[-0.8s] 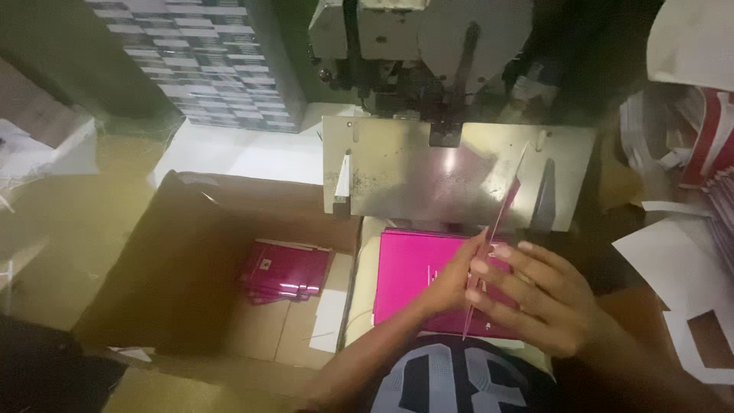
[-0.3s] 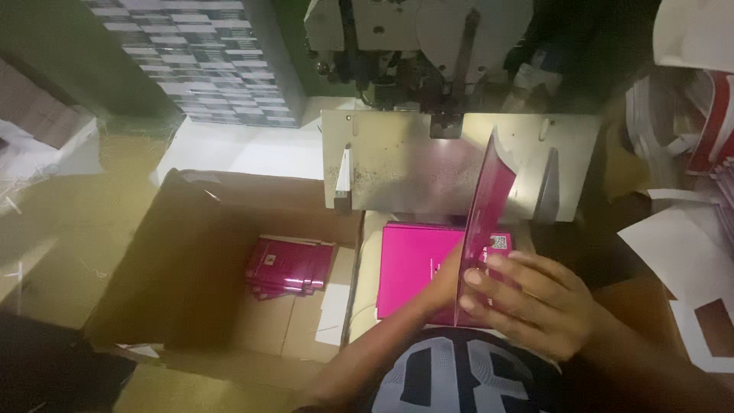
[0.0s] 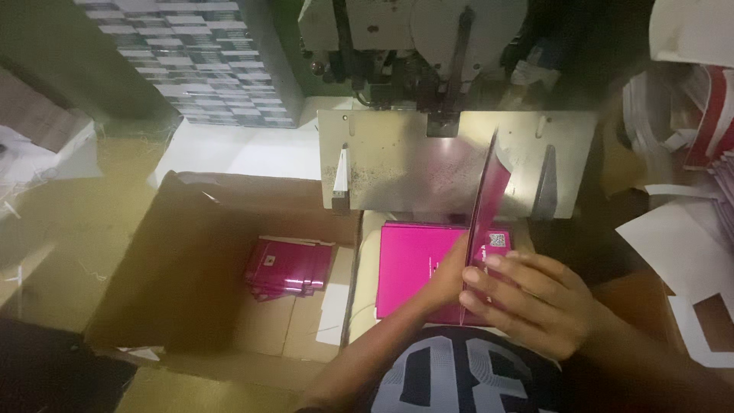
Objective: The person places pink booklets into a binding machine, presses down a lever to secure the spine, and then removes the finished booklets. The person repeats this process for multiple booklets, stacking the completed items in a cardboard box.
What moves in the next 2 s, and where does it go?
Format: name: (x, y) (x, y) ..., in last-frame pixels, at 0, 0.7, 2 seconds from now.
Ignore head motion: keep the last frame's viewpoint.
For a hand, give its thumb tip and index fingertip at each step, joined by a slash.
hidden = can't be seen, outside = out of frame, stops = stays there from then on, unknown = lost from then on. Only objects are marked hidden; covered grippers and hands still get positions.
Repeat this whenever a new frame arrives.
pink booklet: (485, 221) (510, 216) (412, 159)
left hand: (489, 264)/(492, 241) (498, 282)/(467, 220) (404, 154)/(362, 133)
right hand: (487, 320)/(466, 302) (468, 324)/(490, 312) (475, 122)/(476, 119)

